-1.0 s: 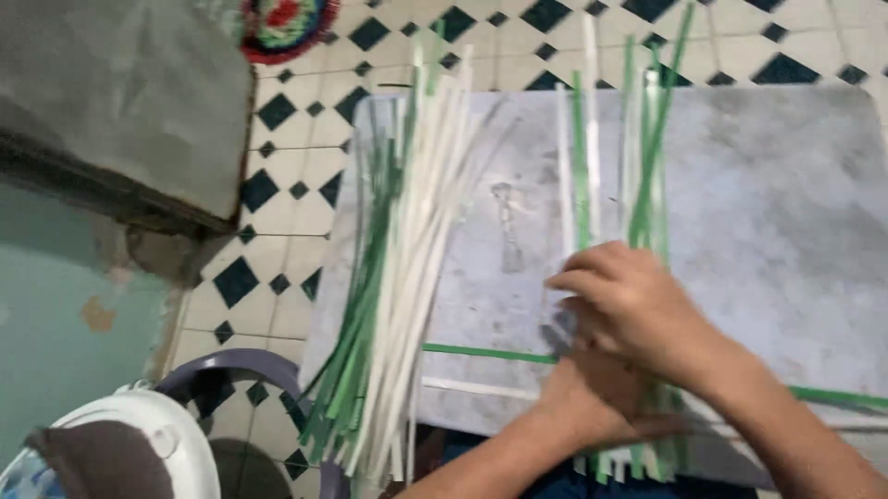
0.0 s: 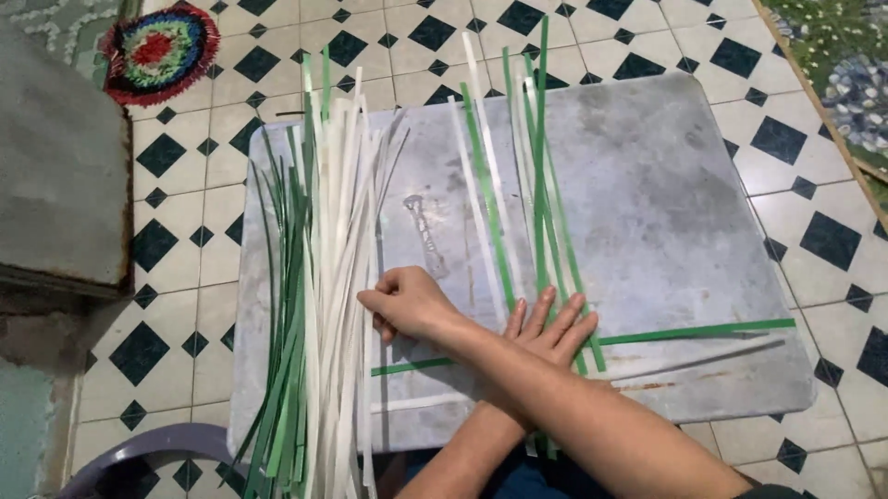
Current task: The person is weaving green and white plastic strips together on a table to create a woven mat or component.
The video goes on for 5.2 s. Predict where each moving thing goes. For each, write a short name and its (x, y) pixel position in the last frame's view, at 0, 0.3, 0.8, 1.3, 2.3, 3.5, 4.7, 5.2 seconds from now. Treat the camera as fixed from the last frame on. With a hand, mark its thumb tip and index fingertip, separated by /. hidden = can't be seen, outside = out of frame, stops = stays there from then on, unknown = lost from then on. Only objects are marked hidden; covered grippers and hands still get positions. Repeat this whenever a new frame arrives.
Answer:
white plastic strip: (369, 305) (378, 312) (636, 211) (648, 128) (738, 169) (620, 213) (577, 252) (576, 253)
left hand: (598, 387)/(602, 318) (609, 395)/(590, 318) (617, 393)/(596, 317) (617, 384)/(602, 313) (616, 384)/(601, 311) (622, 391)/(599, 315) (615, 386)/(611, 312) (613, 386)/(608, 314)
right hand: (367, 298)/(371, 310) (377, 321)/(379, 326) (651, 257)/(637, 241) (637, 208)/(647, 210) (645, 330)/(633, 313) (646, 363)/(656, 363) (616, 430)/(624, 392) (618, 428)/(619, 399)

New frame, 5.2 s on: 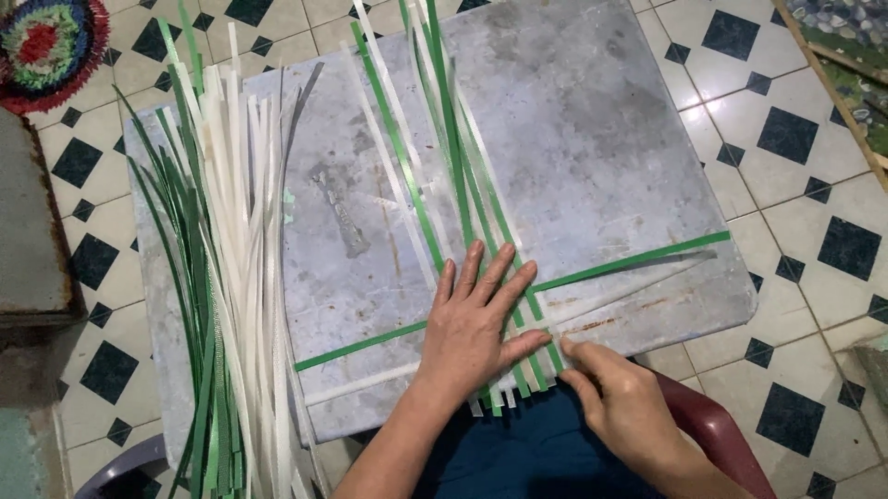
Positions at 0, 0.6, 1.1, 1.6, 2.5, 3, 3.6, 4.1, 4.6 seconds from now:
green plastic strip: (462, 194) (462, 194) (462, 194) (462, 194) (462, 194) (462, 194) (462, 194) (432, 186) (435, 200)
left hand: (549, 337)/(534, 264) (548, 335)/(535, 264) (548, 332)/(534, 264) (547, 329)/(535, 264) (551, 345)/(532, 261) (558, 302)/(531, 263) (563, 310)/(532, 263) (558, 309)/(529, 272) (564, 315)/(533, 277)
right hand: (563, 375)/(561, 346) (561, 377)/(556, 346) (558, 389)/(554, 325) (559, 377)/(549, 330) (570, 381)/(549, 328) (570, 381)/(552, 334) (586, 366)/(559, 326) (426, 167)/(438, 180) (425, 185)/(446, 183)

